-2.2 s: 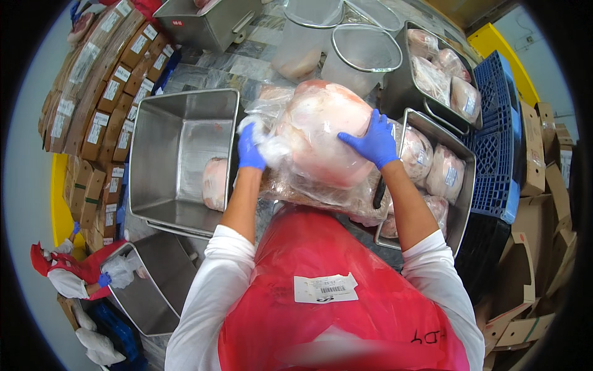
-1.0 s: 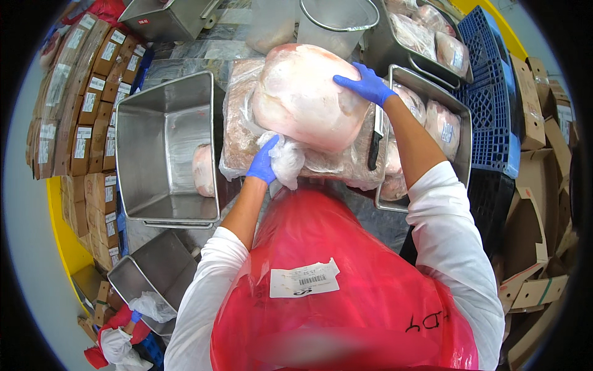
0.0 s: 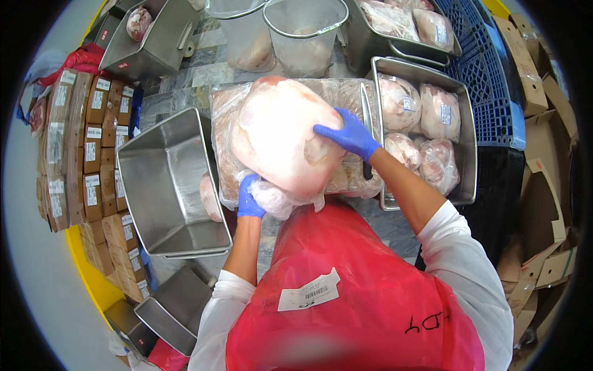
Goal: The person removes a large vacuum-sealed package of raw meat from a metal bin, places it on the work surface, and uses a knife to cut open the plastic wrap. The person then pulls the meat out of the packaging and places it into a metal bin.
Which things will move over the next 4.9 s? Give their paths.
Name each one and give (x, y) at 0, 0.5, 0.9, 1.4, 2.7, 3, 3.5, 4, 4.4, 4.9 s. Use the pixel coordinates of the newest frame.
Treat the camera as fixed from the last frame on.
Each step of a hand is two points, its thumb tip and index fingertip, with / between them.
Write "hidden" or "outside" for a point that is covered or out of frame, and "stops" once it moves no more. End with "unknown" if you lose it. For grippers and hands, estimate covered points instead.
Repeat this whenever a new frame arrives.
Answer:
large raw meat cut: (285, 137) (265, 140) (312, 107) (318, 112) (314, 119) stops
clear plastic wrap: (276, 197) (241, 197) (208, 198) (211, 189) (236, 185) (230, 190) (267, 160) (300, 150) (292, 151) (290, 165)
left hand: (266, 175)/(272, 169) (199, 171)/(201, 169) (163, 229)/(162, 228) (129, 239)/(133, 234) (169, 236)/(166, 227) (163, 242)/(158, 234) (221, 172)/(204, 148) (296, 113)/(297, 99) (271, 99)/(264, 98) (259, 118)/(247, 100)
right hand: (317, 130)/(335, 112) (314, 112)/(311, 108) (348, 79)/(340, 76) (336, 142)/(332, 118) (356, 102)/(363, 108) (334, 48)/(331, 53) (323, 106)/(321, 99) (307, 102)/(315, 103) (341, 131)/(335, 123) (377, 194)/(376, 194)

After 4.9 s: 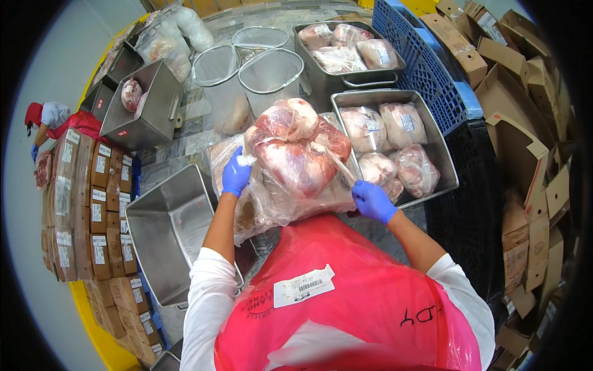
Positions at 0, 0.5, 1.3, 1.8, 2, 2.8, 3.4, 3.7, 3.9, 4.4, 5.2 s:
clear plastic wrap: (283, 190) (300, 189) (314, 189) (319, 192) (300, 197) (297, 194) (295, 189) (295, 187) (293, 186) (309, 184) (306, 187)
left hand: (251, 160)/(239, 148) (251, 153)/(248, 158) (259, 161)/(259, 162) (251, 166)/(251, 161) (241, 164)/(242, 159) (263, 165)/(258, 162) (262, 153)/(256, 138) (277, 147)/(269, 146) (264, 144)/(259, 148) (253, 149)/(253, 150) (234, 158)/(235, 161)
right hand: (360, 195)/(359, 196) (375, 226)/(373, 224) (351, 197)/(350, 194) (354, 195)/(353, 191) (358, 198)/(357, 191) (370, 203)/(369, 201) (362, 184)/(363, 179) (316, 148)/(315, 134) (320, 138)/(318, 132) (378, 134)/(374, 133) (387, 140)/(384, 140)

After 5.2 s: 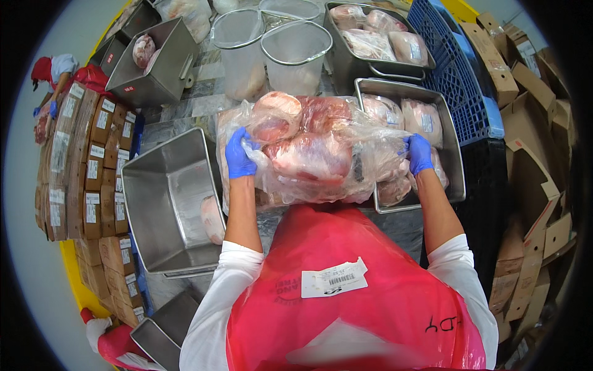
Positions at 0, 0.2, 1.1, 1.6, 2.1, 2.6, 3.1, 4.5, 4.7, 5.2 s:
clear plastic wrap: (315, 172) (314, 169) (300, 167) (298, 155) (271, 138) (268, 145) (265, 158) (262, 168) (265, 162) (259, 170)
left hand: (243, 128)/(243, 132) (255, 127)/(256, 130) (295, 176)/(298, 161) (277, 161)/(277, 140) (254, 131)/(256, 133) (254, 130)/(254, 131) (239, 133)/(239, 135) (270, 150)/(260, 146) (269, 144)/(265, 140) (242, 138)/(244, 137)
right hand: (407, 138)/(403, 137) (400, 128)/(404, 118) (332, 115)/(333, 115) (321, 91)/(324, 98) (303, 77)/(301, 77) (292, 126)/(302, 127) (302, 123)/(305, 126) (298, 148)/(297, 132) (297, 166)/(297, 134) (297, 172)/(296, 133)

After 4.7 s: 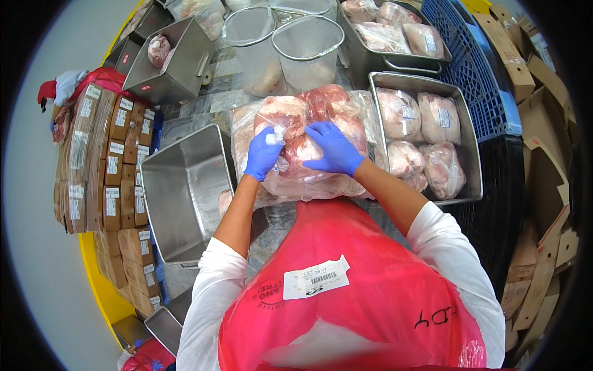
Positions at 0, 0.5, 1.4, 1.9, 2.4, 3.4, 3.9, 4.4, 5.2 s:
clear plastic wrap: (278, 158) (272, 166) (280, 188) (301, 185) (305, 182) (292, 183) (287, 175) stops
black-handled knife: (365, 164) (365, 164) (365, 164) (365, 164) (365, 164) (373, 147) (406, 200) (392, 192) (252, 184)
left hand: (282, 140)/(278, 137) (256, 135)/(257, 134) (216, 159)/(218, 158) (263, 160)/(258, 157) (259, 156)/(254, 156) (262, 153)/(247, 144) (268, 151)/(267, 142) (275, 147)/(272, 140) (278, 142)/(274, 131)
right hand: (308, 162)/(308, 130) (309, 168)/(308, 129) (388, 152)/(390, 143) (371, 169)/(377, 164) (390, 161)/(392, 165) (365, 166)/(375, 160) (414, 212)/(421, 208) (432, 207)/(434, 192) (368, 163)/(359, 146)

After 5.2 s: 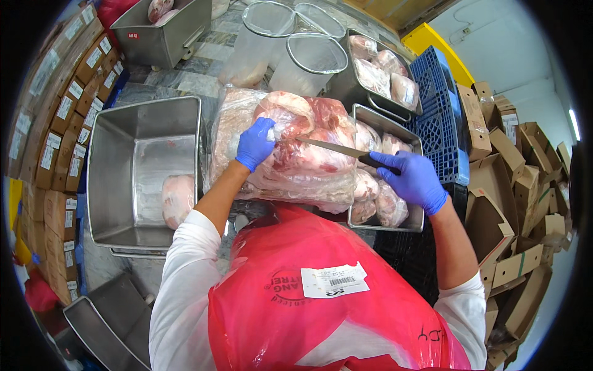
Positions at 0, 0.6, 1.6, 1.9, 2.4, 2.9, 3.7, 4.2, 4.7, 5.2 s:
black-handled knife: (350, 152) (320, 126) (343, 160) (331, 152) (306, 125) (331, 167) (379, 175) (375, 157) (334, 114) (343, 148)
left hand: (272, 134)/(273, 123) (269, 135)/(267, 127) (273, 135)/(269, 128) (275, 134)/(272, 129) (275, 144)/(270, 138) (272, 141)/(267, 140) (283, 138)/(280, 136) (284, 139)/(281, 137) (289, 141)/(286, 140) (285, 137)/(282, 137)
right hand: (381, 172)/(375, 157) (370, 151)/(363, 138) (378, 181)/(374, 164) (377, 163)/(371, 150) (355, 148)/(354, 140) (354, 205)/(353, 184) (372, 206)/(371, 188) (378, 185)/(374, 170) (366, 137)/(363, 132) (364, 187)/(360, 169)

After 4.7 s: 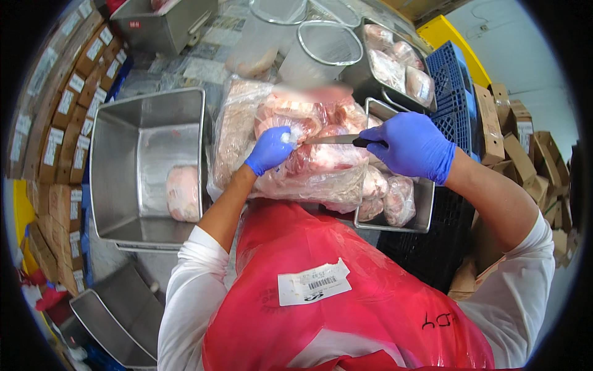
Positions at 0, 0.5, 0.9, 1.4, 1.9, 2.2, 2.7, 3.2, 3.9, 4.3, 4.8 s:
clear plastic wrap: (283, 172) (275, 173) (271, 168) (279, 175) (277, 176) (270, 169) (266, 165) (240, 139) (273, 139) (281, 134) (244, 140)
black-handled knife: (343, 140) (346, 166) (340, 169) (344, 156) (342, 171) (336, 171) (339, 167) (346, 173) (362, 179) (357, 183) (357, 177)
left hand: (295, 141)/(292, 139) (290, 138)/(288, 137) (286, 133)/(283, 133) (291, 144)/(287, 141) (284, 143)/(284, 141) (279, 137)/(279, 135) (255, 118)/(253, 125) (235, 68)/(233, 70) (299, 102)/(299, 89) (329, 89)/(319, 73) (264, 118)/(249, 89)
right hand: (377, 150)/(374, 143) (371, 195)/(369, 176) (362, 199)/(362, 181) (368, 177)/(370, 167) (363, 201)/(363, 181) (354, 200)/(356, 182) (356, 198)/(359, 180) (366, 205)/(366, 184) (379, 213)/(382, 194) (375, 216)/(377, 197) (376, 211)/(380, 191)

